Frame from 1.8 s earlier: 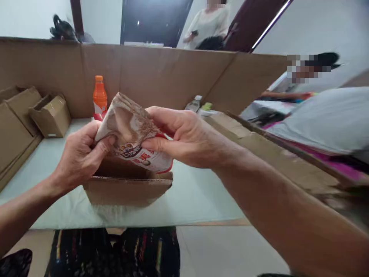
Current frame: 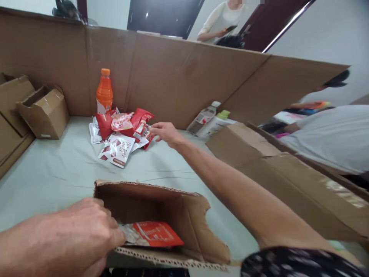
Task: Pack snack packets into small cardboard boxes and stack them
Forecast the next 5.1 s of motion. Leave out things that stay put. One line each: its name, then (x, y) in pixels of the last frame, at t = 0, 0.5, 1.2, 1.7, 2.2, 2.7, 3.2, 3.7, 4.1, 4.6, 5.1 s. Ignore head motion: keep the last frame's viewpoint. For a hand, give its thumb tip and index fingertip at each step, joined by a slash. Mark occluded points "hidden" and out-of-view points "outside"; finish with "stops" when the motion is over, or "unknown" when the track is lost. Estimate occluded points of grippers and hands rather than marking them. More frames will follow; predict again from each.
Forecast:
small cardboard box: (159, 223) (157, 225) (155, 228) (152, 219) (153, 217) (146, 214) (146, 213) (143, 213) (135, 210) (205, 167) (216, 141)
red snack packet: (137, 123) (157, 116) (126, 211) (141, 209) (141, 209) (141, 209) (141, 209) hidden hidden hidden hidden
right hand: (149, 130)/(149, 131) (157, 122)/(158, 120) (152, 216)/(153, 222) (220, 204)/(211, 191) (180, 181)/(179, 176) (191, 223)/(182, 211) (204, 205)/(204, 176) (180, 261)/(167, 211) (167, 252)/(144, 212) (223, 180)/(219, 160) (219, 136)/(226, 140)

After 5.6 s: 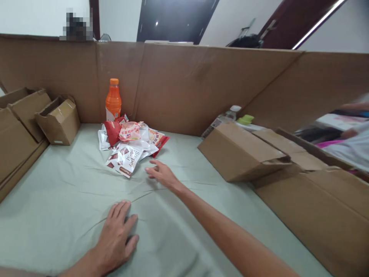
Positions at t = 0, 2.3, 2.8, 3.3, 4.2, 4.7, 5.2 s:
small taped cardboard box: (59, 121) hidden (123, 191) (149, 201) (129, 192) (120, 188) (137, 202)
white Super Meal packet: (125, 159) (167, 168) (167, 164) (163, 164) stops
red snack packet: (114, 130) (114, 130) (114, 130) (114, 130) (186, 152) (198, 189) (204, 196)
right hand: (145, 166)/(148, 164) (175, 168)/(173, 166) (176, 172)/(175, 165) (143, 138)/(139, 132) (199, 165)/(205, 163) (211, 185)/(209, 185) (204, 194)/(203, 190)

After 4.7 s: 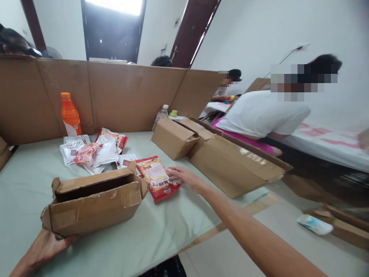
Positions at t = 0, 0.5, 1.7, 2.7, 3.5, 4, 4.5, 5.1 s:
small taped cardboard box: (95, 202) (102, 207) (107, 212) (120, 211) (111, 206) (111, 205) (112, 207) (113, 209)
white Super Meal packet: (126, 161) (126, 161) (126, 161) (126, 161) (126, 161) (126, 161) (118, 173) (100, 202)
red snack packet: (157, 178) (162, 182) (94, 210) (121, 206) stops
white snack packet: (107, 151) (107, 151) (107, 151) (107, 158) (103, 199) (108, 199) stops
left hand: (74, 229)/(78, 208) (59, 230)/(52, 195) (79, 245)/(87, 247) (84, 230)/(96, 226) (81, 241)/(96, 226) (84, 247)/(99, 225) (87, 244)/(98, 224) (90, 245)/(100, 220)
right hand: (164, 172)/(164, 172) (161, 181)/(161, 178) (112, 211)/(109, 214) (112, 158)/(117, 159) (130, 200)/(126, 206) (140, 161)/(140, 159) unknown

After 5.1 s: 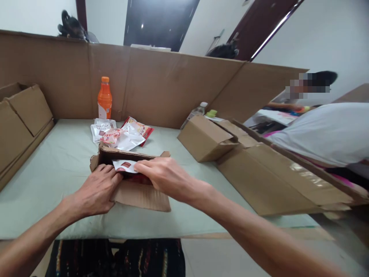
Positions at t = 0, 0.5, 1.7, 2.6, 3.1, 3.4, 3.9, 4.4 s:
small taped cardboard box: (133, 178) (130, 174) (132, 164) (132, 167) (139, 174) (183, 183) (252, 179) (249, 171)
left hand: (110, 197)/(121, 183) (110, 193)/(117, 185) (106, 174)/(109, 165) (109, 162)/(109, 153) (119, 175)/(121, 163) (164, 183)/(166, 166) (165, 185)/(173, 170) (115, 183)/(119, 174)
right hand: (144, 170)/(136, 176) (129, 171)/(117, 167) (161, 140)/(158, 142) (149, 185)/(142, 163) (155, 194)/(145, 171) (203, 208)/(194, 184) (263, 189)/(268, 181) (222, 185)/(228, 170)

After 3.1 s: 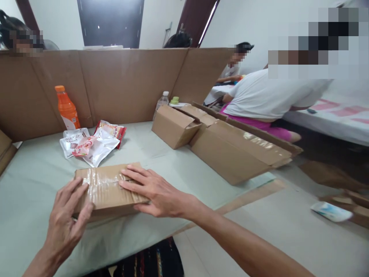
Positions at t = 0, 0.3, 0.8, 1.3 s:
small taped cardboard box: (111, 191) (156, 188) (217, 161) (211, 157)
left hand: (88, 200)/(89, 184) (138, 193)/(138, 173) (147, 188)/(151, 170) (97, 202)/(100, 190)
right hand: (134, 206)/(119, 184) (180, 208)/(167, 185) (227, 168)/(230, 160) (194, 175)/(195, 159)

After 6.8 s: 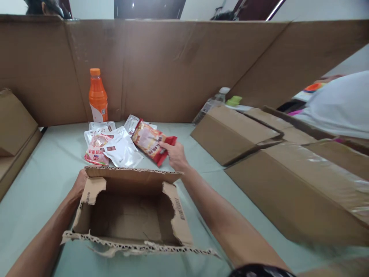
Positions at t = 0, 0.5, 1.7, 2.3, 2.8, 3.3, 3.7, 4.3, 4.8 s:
small torn cardboard box: hidden (120, 196) (137, 239) (133, 233) (130, 238) (137, 237) (132, 245) (133, 236) (136, 239)
red snack packet: (153, 142) (192, 177) (127, 189) (122, 240) (140, 247) stops
white snack packet: (122, 150) (122, 150) (122, 150) (122, 150) (126, 157) (191, 134) (108, 217) (129, 228) (129, 228)
right hand: (158, 142)/(163, 141) (204, 175)/(206, 167) (158, 203)/(159, 202) (141, 251)/(133, 251) (131, 154)/(133, 150) (179, 144)/(181, 137) (133, 225)/(125, 225) (137, 139)/(134, 137) (130, 144)/(130, 144)

